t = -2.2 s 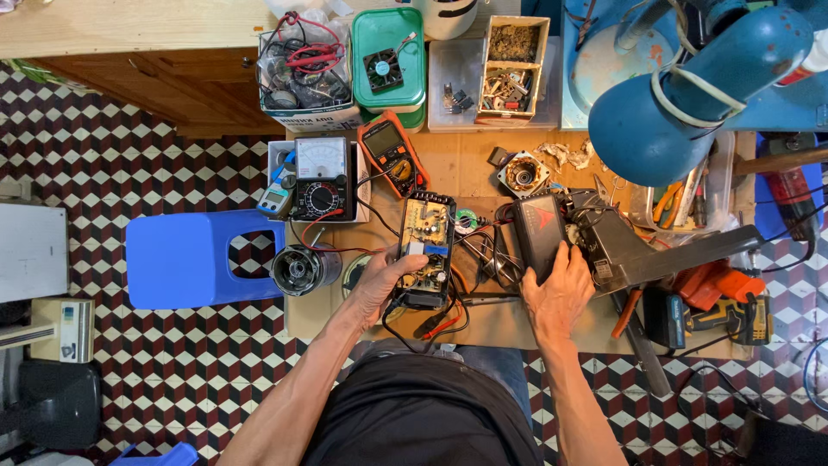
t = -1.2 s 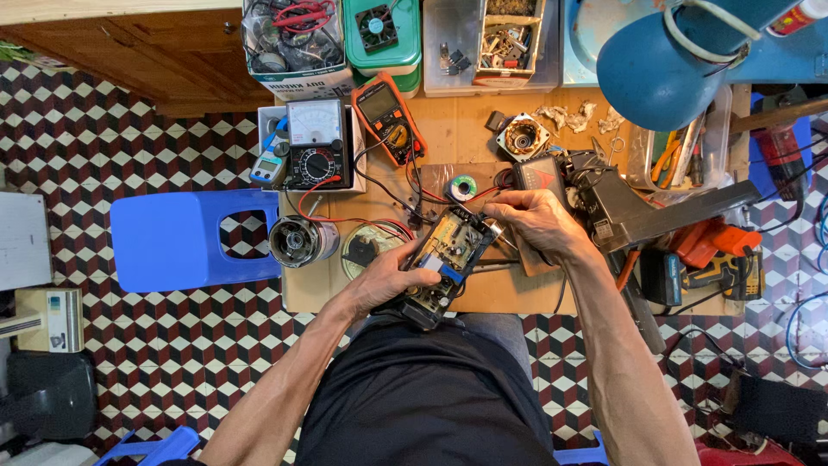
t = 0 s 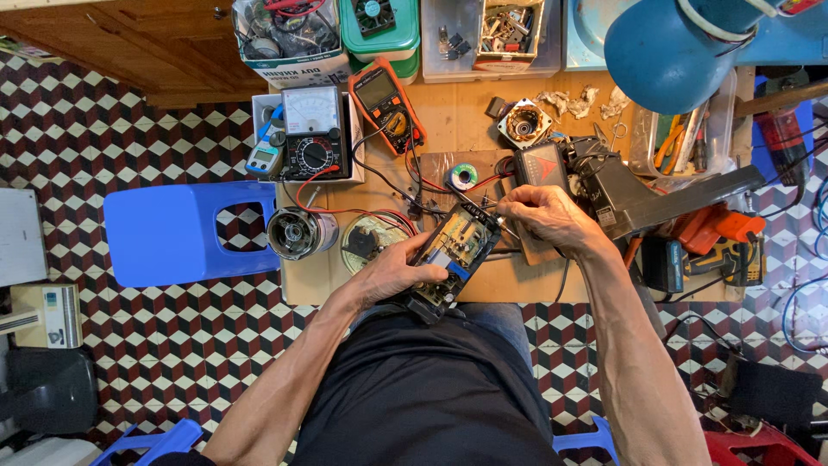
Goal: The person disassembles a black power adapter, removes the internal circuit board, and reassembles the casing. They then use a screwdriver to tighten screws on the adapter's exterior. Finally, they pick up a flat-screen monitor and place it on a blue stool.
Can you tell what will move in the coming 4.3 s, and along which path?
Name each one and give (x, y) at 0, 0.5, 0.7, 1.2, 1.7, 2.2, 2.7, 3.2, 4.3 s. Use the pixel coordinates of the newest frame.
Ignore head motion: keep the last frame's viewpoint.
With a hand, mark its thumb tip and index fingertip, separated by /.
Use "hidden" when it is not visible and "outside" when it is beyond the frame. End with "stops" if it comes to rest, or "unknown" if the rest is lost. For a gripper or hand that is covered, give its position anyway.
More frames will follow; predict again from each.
black adapter base with circuit board and cord: (452, 259) (448, 263) (445, 264) (458, 264) (461, 257) (458, 263) (465, 258) (497, 219) (484, 221)
left hand: (444, 275)/(446, 241) (431, 267)/(451, 249) (428, 268)/(444, 246) (447, 286)/(449, 231) (446, 286)/(455, 229) (447, 280)/(450, 235) (505, 230)/(498, 220) (526, 211)/(517, 192) (523, 210)/(508, 198)
right hand: (503, 207)/(503, 217) (502, 208)/(496, 214) (499, 212)/(496, 214) (512, 216)/(503, 220) (525, 227)/(507, 229) (512, 221)/(507, 232) (516, 215)/(514, 219) (542, 205)/(539, 190) (537, 207)/(534, 207)

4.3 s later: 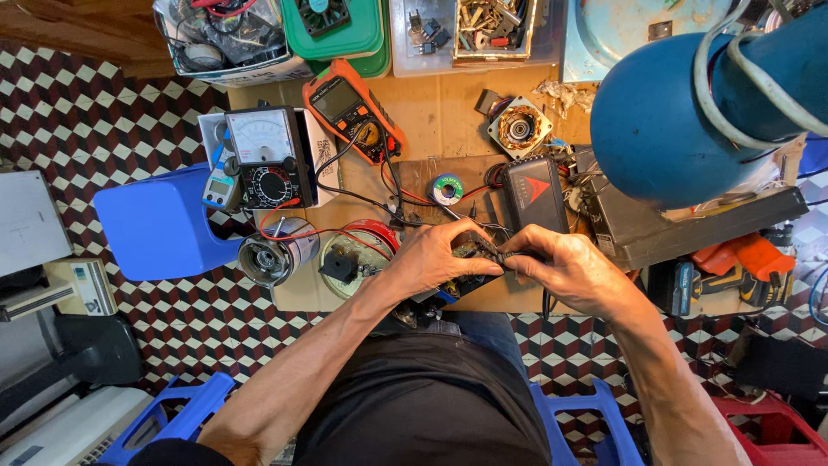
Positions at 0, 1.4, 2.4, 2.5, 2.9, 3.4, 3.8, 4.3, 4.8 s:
left hand: (495, 273)/(483, 245) (487, 267)/(476, 243) (489, 267)/(482, 244) (487, 271)/(480, 247) (480, 258)/(473, 231) (483, 265)/(476, 231) (485, 272)/(475, 229) (483, 274)/(472, 232) (501, 277)/(481, 227)
right hand: (513, 264)/(512, 258) (500, 248)/(503, 258) (493, 247)/(499, 258) (495, 248)/(502, 260) (491, 243)/(493, 253) (502, 258)/(503, 245) (507, 257)/(499, 243) (502, 260)/(498, 245) (516, 239)/(507, 240)

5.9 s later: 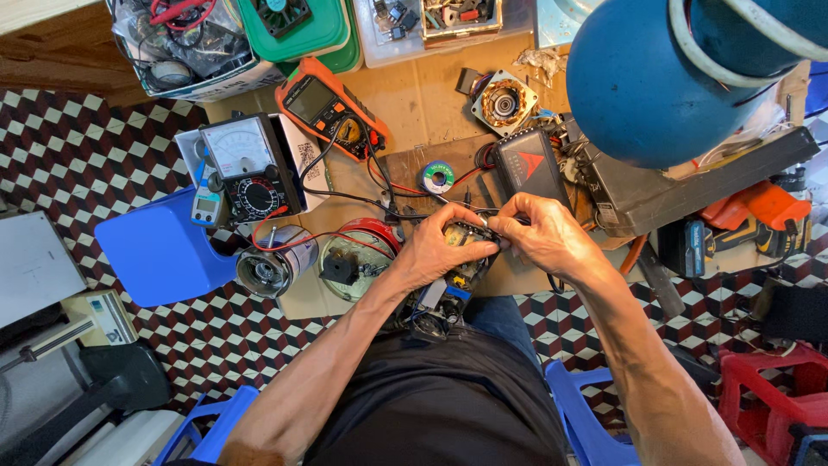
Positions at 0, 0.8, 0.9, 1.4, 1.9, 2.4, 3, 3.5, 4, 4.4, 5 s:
black adapter base with circuit board and cord: (453, 277) (440, 272) (436, 263) (415, 270) (423, 262) (420, 253) (432, 247) (441, 249) stops
black adapter cover with red triangle logo: (532, 173) (532, 173) (532, 173) (532, 173) (529, 193) (534, 184) (587, 262) (598, 274) (596, 272) (592, 273) (569, 282)
left hand: (490, 251)/(476, 227) (461, 220)/(456, 212) (452, 213)/(446, 203) (425, 215)/(420, 205) (422, 203)/(427, 204) (410, 187)/(418, 193) (416, 182)/(426, 187) (424, 187)/(433, 192) (428, 190)/(434, 192) (427, 190)/(434, 195) (426, 190)/(427, 191)
right hand: (495, 220)/(503, 231) (575, 188)/(566, 187) (594, 221)/(574, 230) (516, 187)/(510, 172) (544, 221)/(574, 197) (520, 219)/(579, 181) (553, 293)/(641, 274) (561, 302)/(652, 291) (562, 303)/(648, 289) (562, 302)/(646, 287) (608, 299)/(579, 273)

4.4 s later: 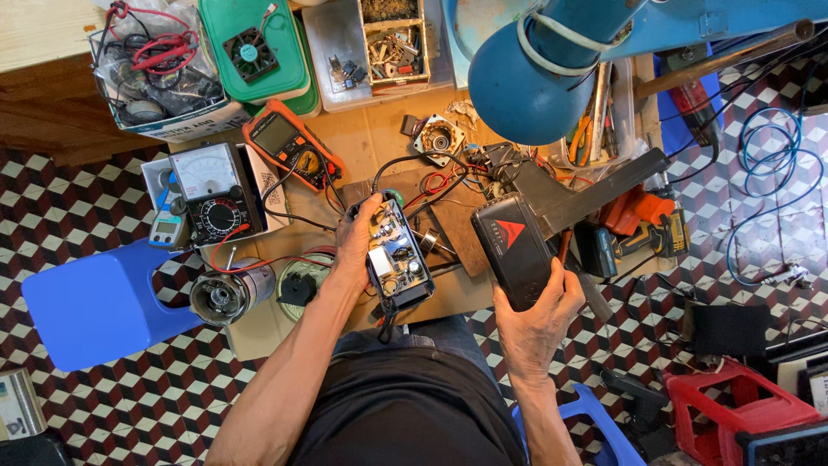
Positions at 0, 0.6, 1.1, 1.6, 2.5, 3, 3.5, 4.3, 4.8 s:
black adapter cover with red triangle logo: (514, 251) (501, 263) (503, 256) (504, 255) (502, 257) (458, 258) (482, 249) (474, 255) (415, 249)
right hand: (497, 286)/(555, 259) (531, 275)/(507, 261) (541, 274)/(499, 253) (541, 272)/(494, 251) (535, 273)/(493, 252) (464, 281)/(481, 252) (513, 264)/(480, 249) (489, 275)/(476, 253) (402, 281)/(443, 240)

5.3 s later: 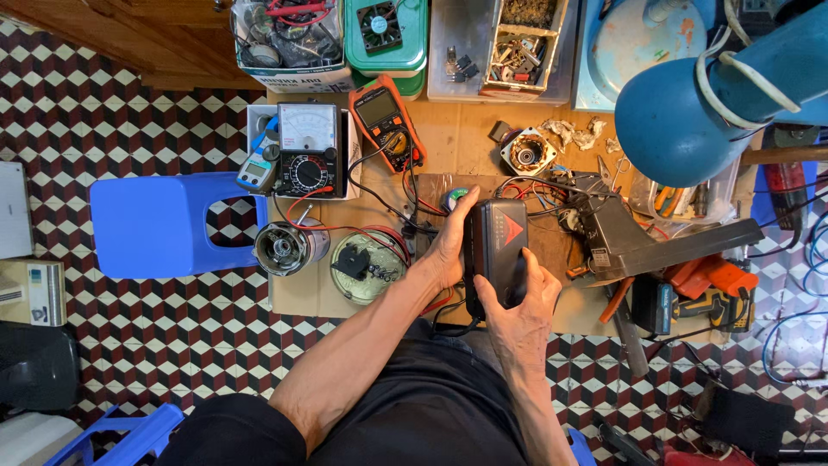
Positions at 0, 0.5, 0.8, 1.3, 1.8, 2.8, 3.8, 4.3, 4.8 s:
black adapter base with circuit board and cord: (472, 259) (487, 270) (497, 271) (502, 271) (499, 272) (487, 264) (476, 261) (479, 258) (481, 256)
black adapter cover with red triangle logo: (501, 252) (514, 267) (520, 271) (524, 270) (520, 273) (504, 267) (493, 262) stops
left hand: (476, 185)/(504, 212) (486, 196)/(524, 222) (496, 202)/(535, 230) (501, 214)/(526, 219) (496, 212)/(524, 217) (498, 212)/(513, 218) (484, 209)/(496, 216) (509, 254)/(506, 255) (513, 253)/(502, 249)
right hand: (479, 285)/(529, 250) (495, 295)/(537, 254) (494, 310)/(540, 261) (495, 318)/(547, 264) (492, 318)/(542, 265) (500, 288)/(522, 252) (490, 279)/(508, 248) (487, 275)/(504, 247) (634, 272)/(634, 257)

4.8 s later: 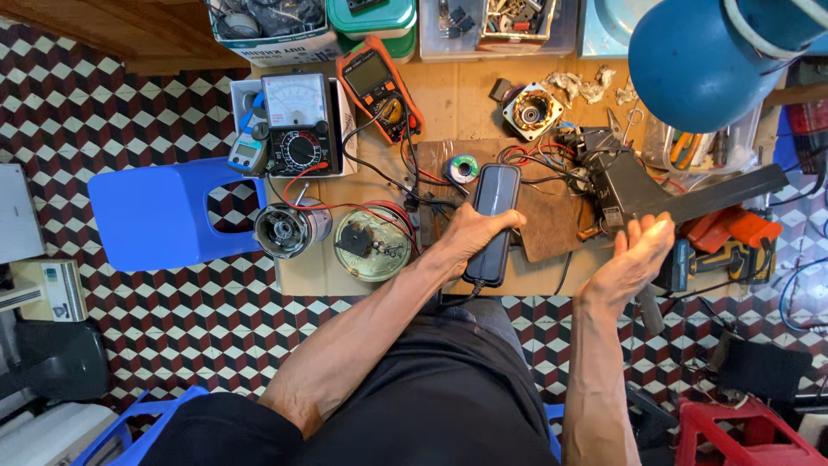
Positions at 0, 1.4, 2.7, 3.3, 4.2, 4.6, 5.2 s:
black adapter base with circuit board and cord: (488, 225) (477, 216) (484, 236) (480, 253) (454, 257) (426, 229) (413, 231)
black adapter cover with red triangle logo: (499, 227) (494, 220) (502, 226) (490, 248) (475, 258) hidden hidden
left hand: (521, 219)/(509, 216) (471, 160)/(517, 198) (494, 177)/(500, 204) (498, 240)/(486, 208) (433, 236)/(476, 254) (436, 225)/(410, 219) (426, 223)/(399, 229)
right hand: (651, 230)/(650, 215) (562, 249)/(540, 237) (489, 225)/(513, 211) (555, 213)/(519, 207) (505, 209)/(467, 211) (476, 119)/(478, 114) (461, 126)/(471, 127)

